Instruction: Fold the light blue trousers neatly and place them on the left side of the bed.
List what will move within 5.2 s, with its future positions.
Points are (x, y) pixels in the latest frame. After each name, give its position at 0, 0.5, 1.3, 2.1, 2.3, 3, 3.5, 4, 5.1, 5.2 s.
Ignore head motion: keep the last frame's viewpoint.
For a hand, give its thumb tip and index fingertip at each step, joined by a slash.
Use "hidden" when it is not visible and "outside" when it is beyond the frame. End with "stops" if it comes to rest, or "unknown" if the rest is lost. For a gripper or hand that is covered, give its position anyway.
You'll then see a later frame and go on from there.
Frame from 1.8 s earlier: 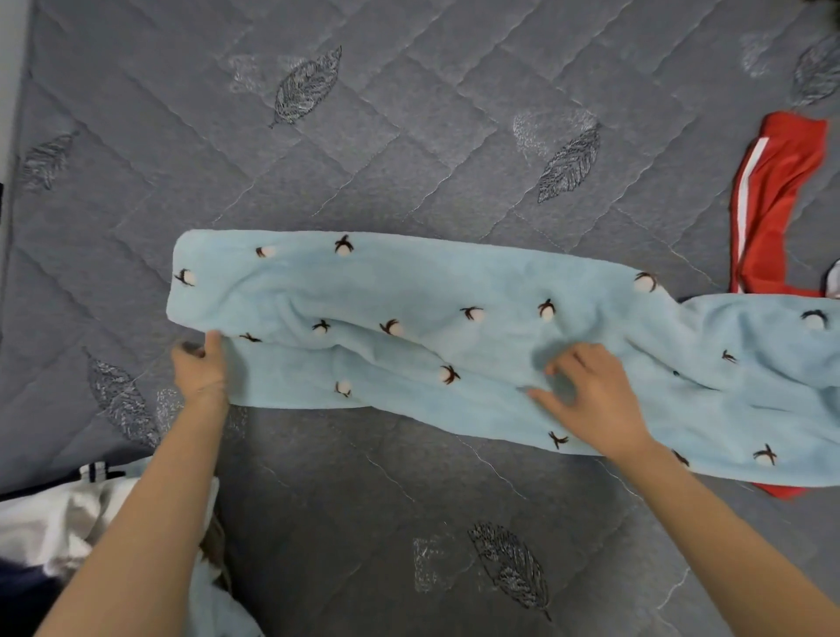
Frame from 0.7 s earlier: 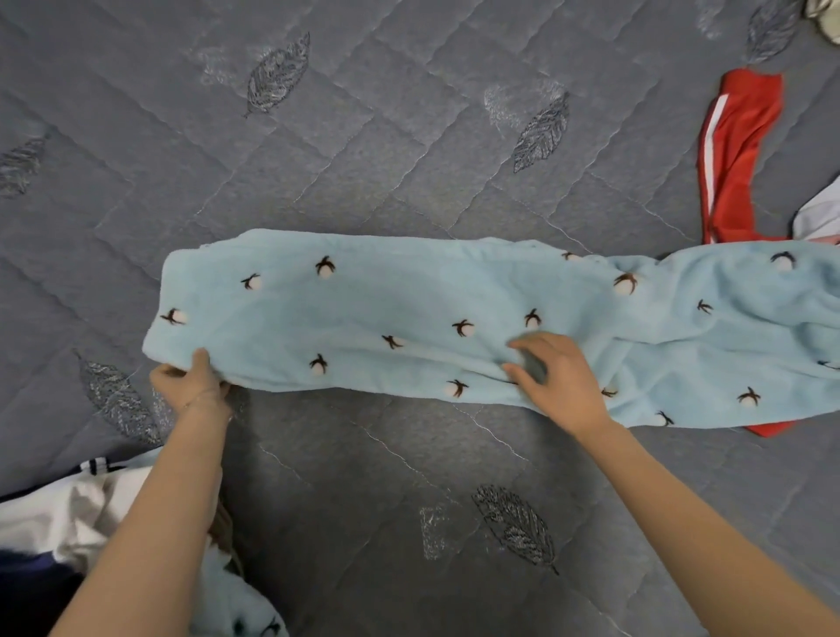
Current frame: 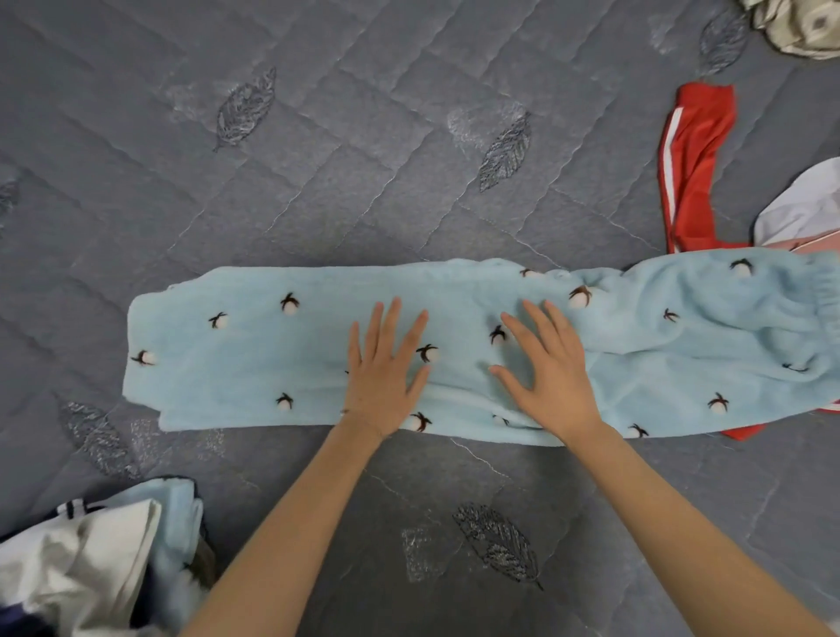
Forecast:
light blue patterned trousers: (479, 352) (545, 350) (563, 307) (594, 306) (597, 314) (499, 320) (344, 327) (318, 333) (333, 337) (347, 340)
left hand: (425, 361)/(419, 312) (539, 271)/(537, 259) (578, 215)/(572, 208) (595, 205)/(585, 201) (619, 230)/(615, 191) (559, 254)/(513, 255) (227, 302)/(226, 305) (162, 319)/(137, 321) (352, 341)/(332, 300) (391, 348)/(372, 301)
right hand: (492, 360)/(505, 315) (659, 279)/(652, 246) (708, 235)/(719, 230) outside (822, 273)/outside (566, 265)/(547, 262) (417, 343)/(426, 294) (392, 341)/(409, 293) (463, 311)/(468, 304) (479, 314)/(484, 311)

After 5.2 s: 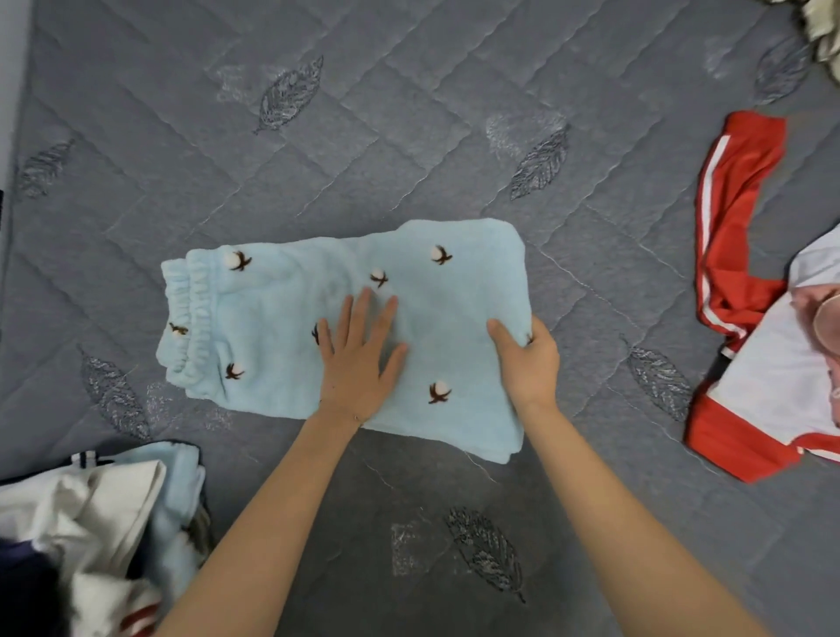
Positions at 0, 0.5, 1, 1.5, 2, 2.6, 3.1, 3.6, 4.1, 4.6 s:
light blue patterned trousers: (361, 331) (483, 358) (489, 364) (412, 361) (422, 368) (430, 422) (405, 443) (368, 476) (370, 519) (357, 533)
left hand: (403, 343)/(390, 296) (549, 403)/(528, 352) (545, 351)/(565, 351) (342, 324)/(349, 318) (370, 361)/(338, 324) (385, 359)/(363, 351) (343, 474)/(333, 461) (259, 548)/(263, 517) (274, 572)/(260, 540) (291, 636)/(245, 570)
right hand: (494, 321)/(499, 319) (672, 358)/(670, 359) (586, 345)/(596, 335) (378, 366)/(366, 339) (404, 346)/(408, 295) (449, 387)/(451, 371) (444, 429)/(446, 394) (410, 554)/(395, 510) (388, 598)/(399, 566) (427, 635)/(490, 560)

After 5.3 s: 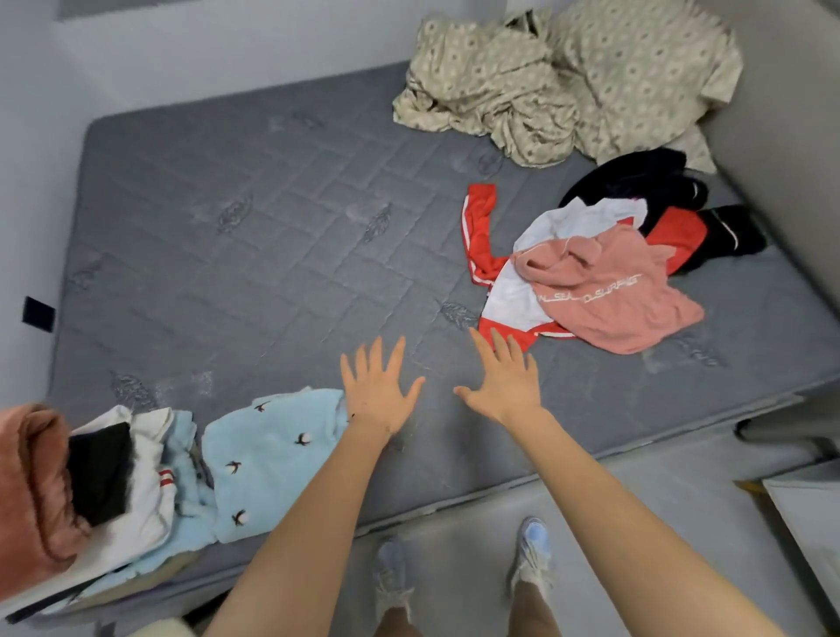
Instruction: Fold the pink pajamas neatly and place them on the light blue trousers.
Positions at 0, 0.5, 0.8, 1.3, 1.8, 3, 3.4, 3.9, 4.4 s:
pink pajama shirt: (606, 286) (606, 286) (606, 286) (606, 286) (582, 319) (490, 224) (426, 181) (438, 190) (381, 240)
left hand: (421, 372)/(399, 332) (592, 324)/(565, 284) (588, 294)/(565, 257) (576, 268)/(557, 238) (536, 283)/(535, 252) (441, 70)/(420, 98) outside outside outside/(203, 41)
right hand: (456, 383)/(476, 324) (626, 346)/(636, 293) (642, 322)/(649, 275) (645, 267)/(648, 230) (613, 252)/(598, 239) (585, 48)/(589, 68) outside outside outside

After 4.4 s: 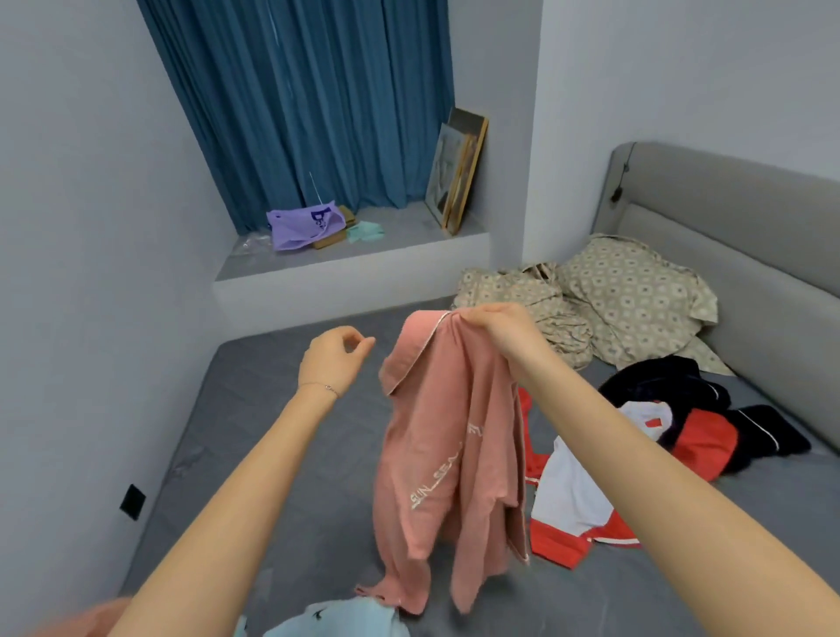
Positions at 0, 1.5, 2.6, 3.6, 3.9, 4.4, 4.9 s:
pink pajama shirt: (449, 453) (453, 379) (530, 459) (493, 501) (484, 507) (490, 525) (504, 523)
left hand: (368, 338)/(364, 355) (428, 252)/(439, 265) (412, 330)/(401, 356) (425, 427)/(425, 434) (424, 446)/(418, 439) (468, 482)/(461, 468) (563, 476)/(564, 473)
right hand: (462, 320)/(456, 319) (489, 346)/(501, 318) (548, 349)/(593, 376) (509, 427)/(522, 427) (502, 435)/(506, 428) (522, 464)/(529, 459) (587, 487)/(586, 488)

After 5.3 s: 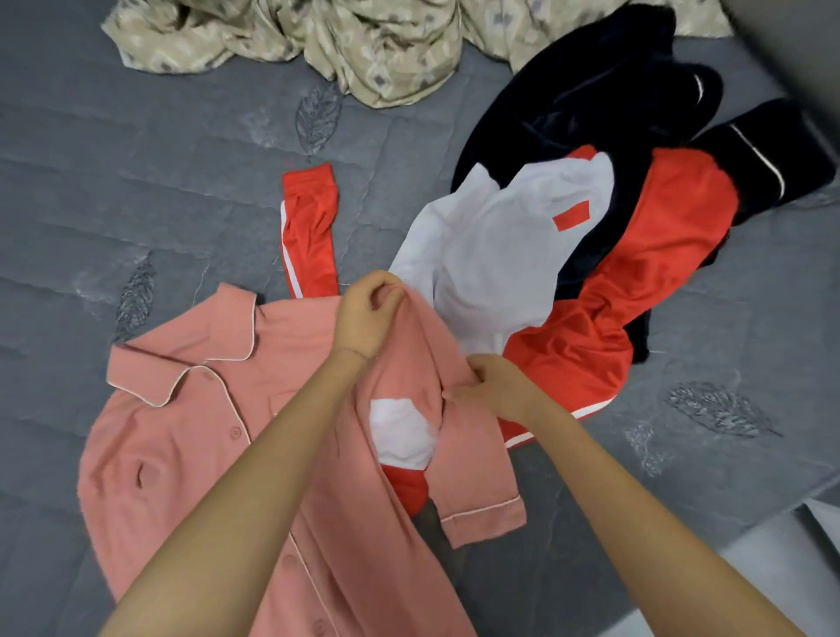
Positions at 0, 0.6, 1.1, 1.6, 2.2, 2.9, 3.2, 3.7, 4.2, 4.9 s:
pink pajama shirt: (276, 486) (268, 480) (243, 521) (260, 522) (269, 510) (252, 537) (240, 547) (211, 566) (137, 611) outside
left hand: (396, 294)/(402, 296) (424, 314)/(427, 310) (351, 399)/(338, 351) (140, 442)/(146, 444) (111, 482)/(101, 456) (111, 542)/(118, 532) (69, 572)/(83, 576) (85, 625)/(92, 636) outside outside
right hand: (447, 392)/(460, 391) (478, 288)/(476, 309) (330, 352)/(312, 353) (283, 385)/(297, 340) (326, 381)/(325, 336) (126, 514)/(90, 480) (79, 572)/(21, 581) (54, 557)/(53, 559) outside outside

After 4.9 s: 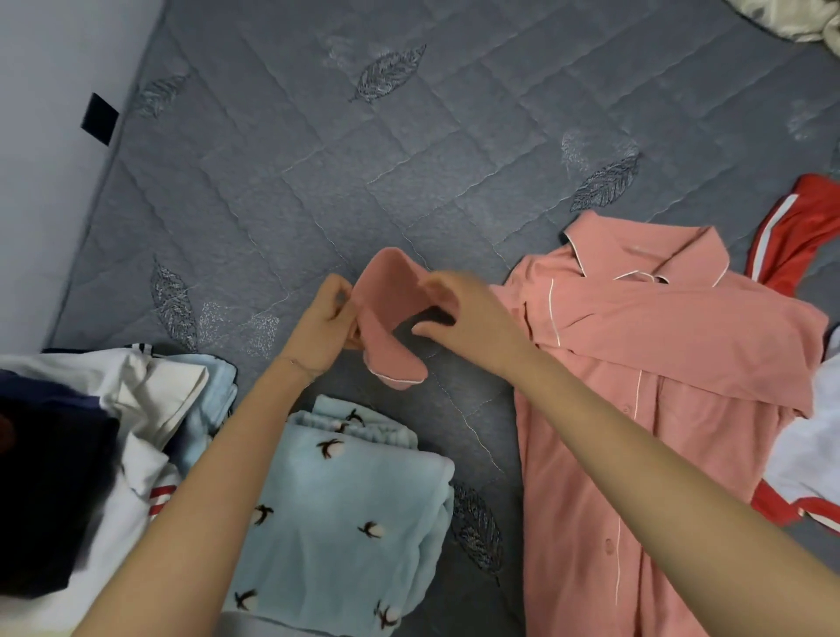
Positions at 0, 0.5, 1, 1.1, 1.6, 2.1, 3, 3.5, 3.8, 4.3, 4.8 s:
pink pajama shirt: (637, 440) (651, 442) (664, 444) (667, 440) (661, 439) (659, 432) (660, 418) (660, 420) (642, 427) (632, 439) (629, 438)
left hand: (357, 295)/(355, 303) (450, 328)/(452, 343) (505, 338)/(525, 286) (547, 346)/(556, 296) (661, 337)/(642, 350) (622, 350)/(625, 354) (548, 275)/(538, 295) (573, 266)/(568, 243) (593, 344)/(582, 302) (538, 469)/(526, 457) (549, 565)/(553, 558)
right hand: (412, 331)/(416, 290) (465, 325)/(464, 342) (591, 308)/(580, 340) (632, 295)/(603, 340) (700, 386)/(666, 369) (754, 372)/(733, 340) (832, 334)/(831, 324) (796, 327)/(836, 298) (750, 361)/(753, 329) (701, 534)/(716, 490) (694, 629)/(717, 623)

